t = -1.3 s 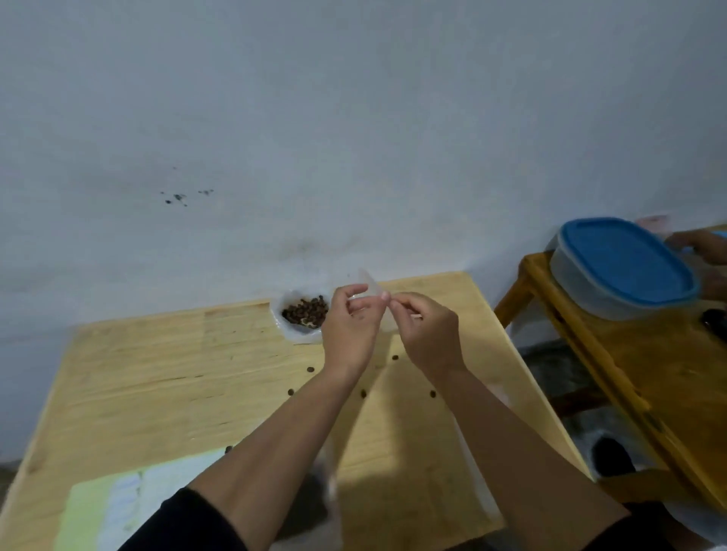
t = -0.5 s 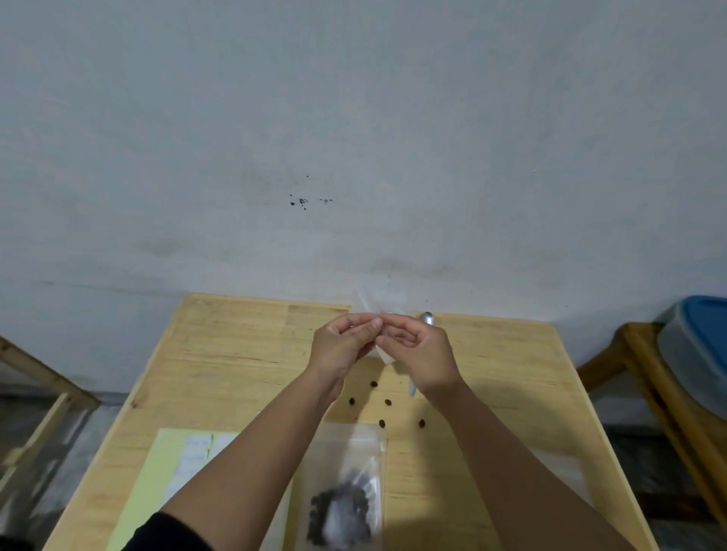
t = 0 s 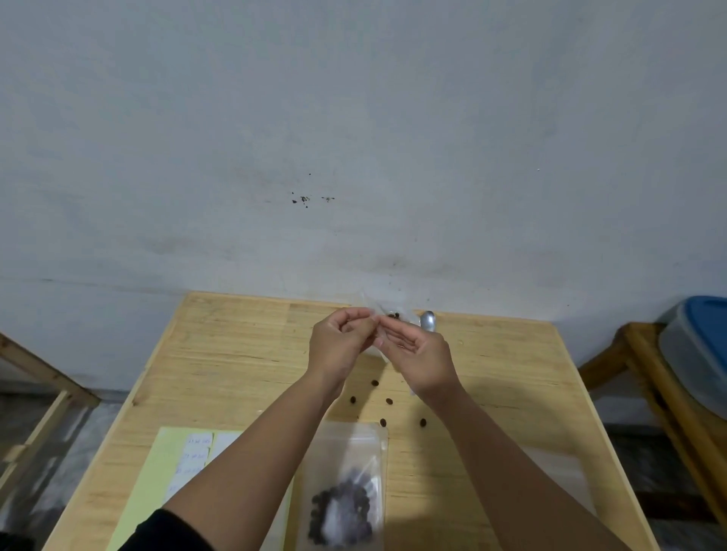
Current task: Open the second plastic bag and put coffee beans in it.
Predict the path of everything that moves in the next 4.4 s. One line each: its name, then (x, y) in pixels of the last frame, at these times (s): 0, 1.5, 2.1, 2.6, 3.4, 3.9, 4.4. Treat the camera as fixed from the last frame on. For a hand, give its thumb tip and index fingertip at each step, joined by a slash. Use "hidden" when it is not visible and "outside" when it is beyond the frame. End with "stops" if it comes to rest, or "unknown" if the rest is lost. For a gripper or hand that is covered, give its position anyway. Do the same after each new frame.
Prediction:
clear plastic zip bag: (379, 325) (382, 324) (355, 325) (330, 324) (335, 327) (334, 328) (336, 333)
left hand: (376, 319)/(373, 316) (360, 323)/(361, 324) (381, 373)/(343, 283) (350, 347)/(323, 294) (360, 353)/(325, 296) (359, 352)/(324, 296) (362, 358)/(326, 303)
right hand: (378, 343)/(379, 317) (407, 322)/(397, 320) (357, 331)/(349, 324) (394, 326)/(395, 317) (425, 367)/(427, 368) (444, 364)/(444, 358) (442, 319)/(433, 321)

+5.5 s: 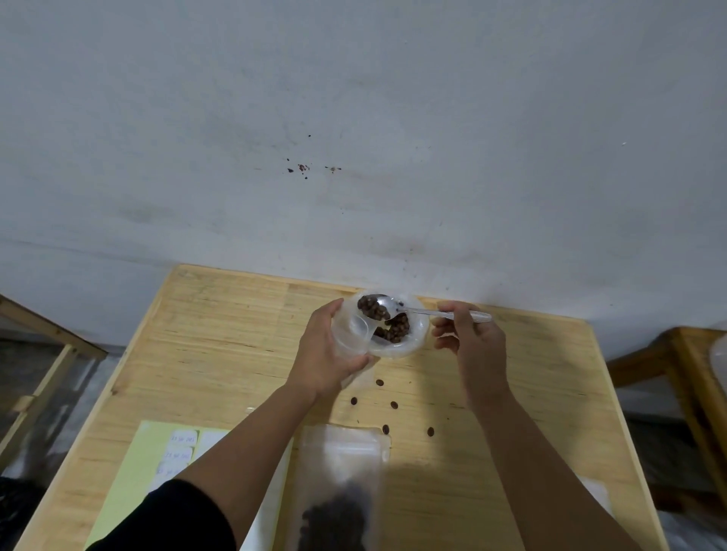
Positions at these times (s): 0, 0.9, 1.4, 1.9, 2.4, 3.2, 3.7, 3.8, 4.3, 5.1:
clear plastic zip bag: (352, 335) (357, 335) (359, 332) (360, 332) (360, 333) (363, 331) (360, 329) (362, 328) (385, 335) (399, 381)
metal spoon: (417, 311) (411, 340) (434, 315) (429, 307) (412, 341) (451, 307) (458, 341) (457, 344) (472, 477) (472, 477)
left hand: (377, 356)/(341, 298) (378, 353)/(346, 297) (382, 351)/(344, 294) (381, 349)/(344, 294) (380, 350)/(346, 295) (385, 351)/(349, 293) (387, 354)/(346, 292) (390, 353)/(348, 289) (410, 376)/(377, 294) (371, 324)/(369, 325)
right hand: (456, 306)/(436, 308) (435, 341)/(421, 340) (466, 315)/(449, 313) (459, 315)/(446, 308) (435, 345)/(423, 343) (484, 320)/(473, 309) (467, 369)/(469, 358) (466, 372)/(464, 363) (414, 325)/(417, 312) (429, 348)/(426, 341)

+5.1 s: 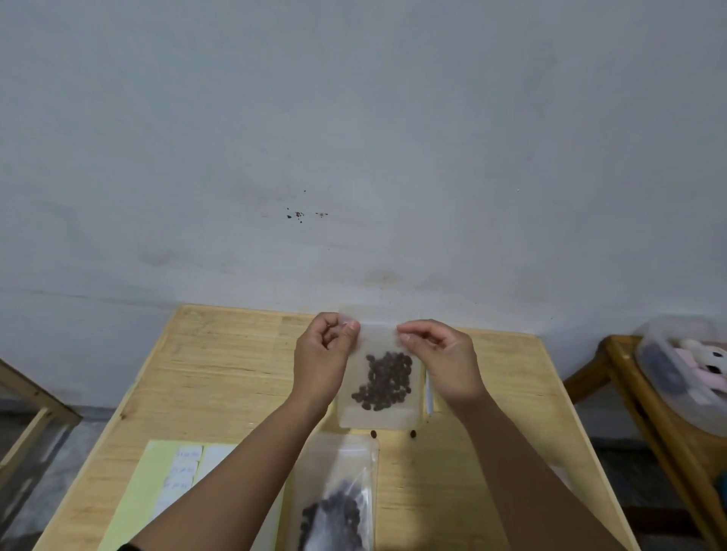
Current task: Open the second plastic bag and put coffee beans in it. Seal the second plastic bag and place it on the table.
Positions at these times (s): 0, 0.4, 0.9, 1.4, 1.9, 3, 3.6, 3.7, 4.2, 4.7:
clear plastic zip bag: (381, 373) (381, 388) (363, 405) (331, 518) (336, 530) (341, 490) stops
clear plastic zip bag: (561, 479) (561, 479) (561, 479) (561, 479) (561, 479) (526, 525) (520, 525) (518, 528) (518, 508) (438, 345)
left hand: (356, 322)/(354, 324) (372, 338)/(376, 329) (356, 353)/(357, 349) (327, 447)/(327, 426) (376, 441)/(381, 431) (516, 466)/(514, 463) (510, 443)/(513, 447) (514, 448)/(517, 452) (520, 444)/(530, 448) (453, 336)/(441, 332)
right hand: (401, 337)/(397, 328) (398, 341)/(392, 334) (369, 358)/(369, 351) (340, 451)/(343, 426) (399, 468)/(407, 442) (525, 516)/(552, 484) (540, 468)/(540, 451) (548, 473)/(548, 474) (568, 465)/(558, 468) (455, 345)/(449, 340)

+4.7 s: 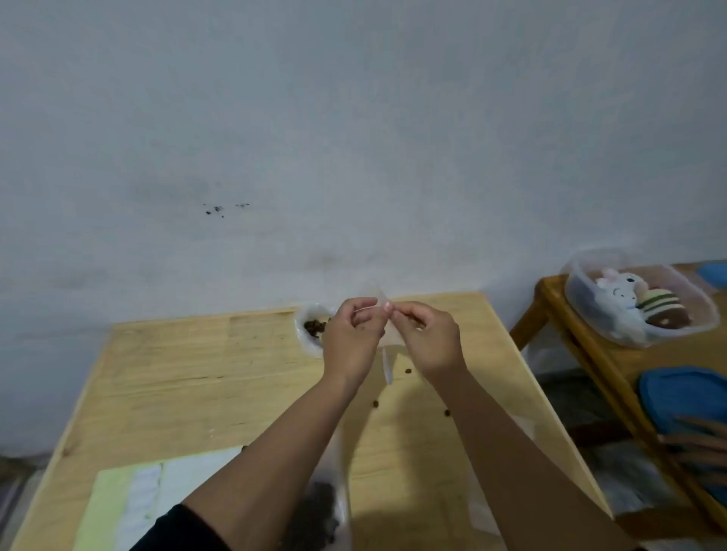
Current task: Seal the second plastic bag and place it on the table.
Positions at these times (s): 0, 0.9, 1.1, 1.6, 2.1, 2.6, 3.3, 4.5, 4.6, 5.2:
clear plastic zip bag: (381, 315) (246, 297) (251, 286) (256, 277) (258, 287) (254, 291) (222, 300) (258, 256) (252, 256) (251, 280)
metal spoon: (386, 360) (386, 360) (386, 360) (386, 360) (386, 360) (386, 360) (386, 360) (374, 326) (374, 326) (350, 311)
left hand: (387, 303)/(378, 301) (297, 312)/(298, 306) (304, 308)/(302, 303) (310, 306)/(303, 299) (311, 306)/(310, 302) (302, 313)/(304, 308) (317, 372)/(286, 282) (294, 350)/(256, 304) (292, 350)/(254, 304) (308, 363)/(273, 319)
right hand: (391, 311)/(386, 308) (305, 323)/(298, 308) (310, 319)/(301, 304) (310, 310)/(306, 311) (322, 304)/(319, 300) (314, 310)/(308, 309) (302, 324)/(293, 322) (384, 350)/(389, 344) (380, 345)/(382, 348) (353, 336)/(350, 324)

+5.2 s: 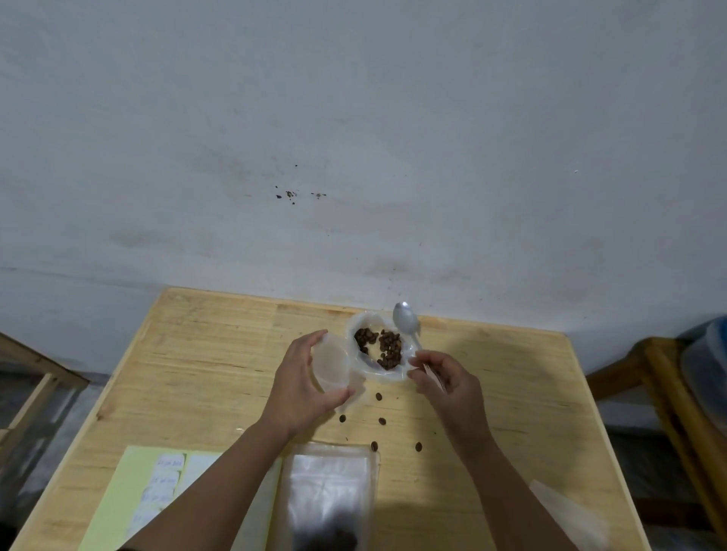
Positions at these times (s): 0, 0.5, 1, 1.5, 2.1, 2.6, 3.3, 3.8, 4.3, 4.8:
clear plastic zip bag: (333, 366) (341, 369) (346, 368) (346, 366) (346, 367) (350, 363) (350, 363) (353, 362) (354, 361) (361, 358)
metal spoon: (418, 345) (408, 352) (395, 362) (407, 341) (415, 340) (393, 338) (406, 350) (410, 340) (419, 334) (415, 370)
left hand: (356, 389)/(327, 327) (364, 389)/(333, 333) (370, 384)/(337, 333) (370, 383)/(335, 330) (372, 382)/(332, 328) (374, 384)/(344, 330) (375, 385)/(344, 331) (377, 384)/(341, 327) (380, 381)/(341, 326) (387, 380)/(353, 324)
right hand: (414, 373)/(414, 358) (424, 363)/(410, 353) (412, 368)/(396, 363) (437, 343)/(419, 342) (436, 348)/(428, 348) (408, 349)/(403, 347) (426, 360)/(418, 357) (438, 344)/(429, 343) (439, 341)/(432, 342) (436, 380)/(422, 380)

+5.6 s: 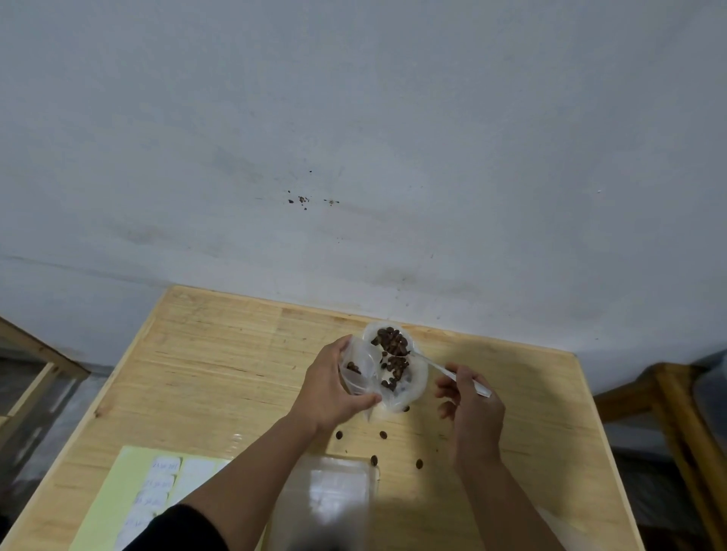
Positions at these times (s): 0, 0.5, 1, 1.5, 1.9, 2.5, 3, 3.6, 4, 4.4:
clear plastic zip bag: (360, 370) (364, 363) (361, 365) (363, 366) (366, 367) (368, 387) (373, 400) (372, 390) (374, 410) (337, 446)
metal spoon: (432, 364) (412, 373) (470, 395) (456, 393) (458, 495) (458, 495) (458, 495) (458, 495) (458, 495) hidden
left hand: (382, 396)/(348, 334) (391, 388)/(351, 325) (389, 395)/(349, 327) (391, 399)/(353, 328) (393, 402)/(354, 325) (360, 354)/(346, 326) (342, 335)/(333, 305) (349, 335)/(361, 338) (365, 336)/(375, 333) (339, 354)/(349, 343)
right hand: (458, 368)/(444, 366) (432, 367)/(421, 362) (480, 408)/(474, 403) (462, 409)/(457, 409) (437, 372)/(430, 373) (380, 335)/(380, 329) (400, 339)/(395, 334) (397, 334)/(396, 331) (380, 340)/(378, 334) (358, 364)/(359, 355)

